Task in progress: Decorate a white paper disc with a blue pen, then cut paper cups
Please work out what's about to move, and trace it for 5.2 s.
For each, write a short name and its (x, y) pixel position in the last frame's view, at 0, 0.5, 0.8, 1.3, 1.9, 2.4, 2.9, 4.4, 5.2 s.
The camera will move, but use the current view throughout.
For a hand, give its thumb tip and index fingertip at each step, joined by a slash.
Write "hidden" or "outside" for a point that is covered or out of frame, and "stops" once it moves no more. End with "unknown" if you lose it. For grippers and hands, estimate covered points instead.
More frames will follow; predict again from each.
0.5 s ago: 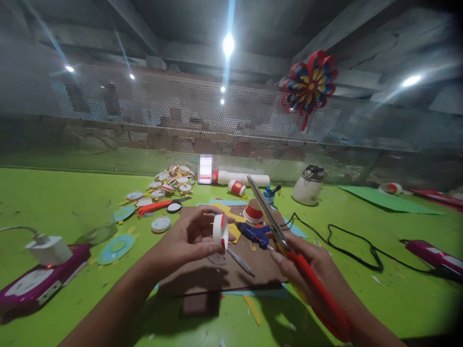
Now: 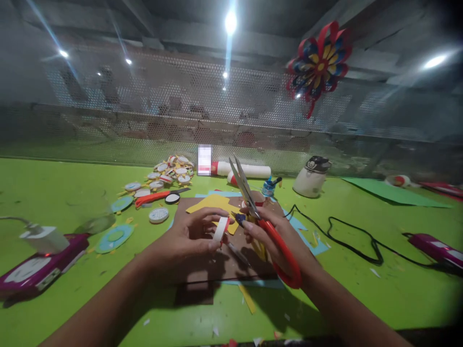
scissors with red and yellow handles: (256, 216) (248, 218) (249, 219) (253, 229) (252, 231) (254, 239) (260, 241) (260, 243) (263, 241)
cut paper cup base with blue dots: (221, 230) (220, 229) (220, 230) (207, 223) (206, 221) (205, 221) (208, 220) (208, 223) (202, 216)
left hand: (222, 246)/(229, 218) (220, 236)/(225, 216) (218, 233)/(226, 215) (199, 217)/(217, 210) (199, 220)/(217, 208) (205, 227)/(213, 210) (212, 235)/(212, 210) (207, 242)/(215, 207) (200, 233)/(204, 203)
right hand: (244, 224)/(239, 213) (240, 231)/(234, 219) (239, 233)/(233, 221) (244, 233)/(244, 249) (244, 237)/(239, 241) (246, 248)/(237, 242) (252, 251)/(245, 244) (251, 251)/(247, 244) (255, 250)/(248, 244)

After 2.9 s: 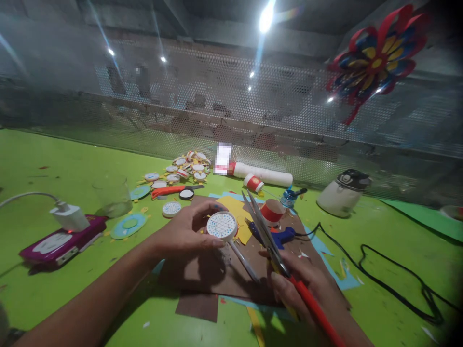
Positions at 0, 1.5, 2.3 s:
left hand: (225, 245)/(227, 215) (219, 252)/(231, 213) (213, 242)/(220, 207)

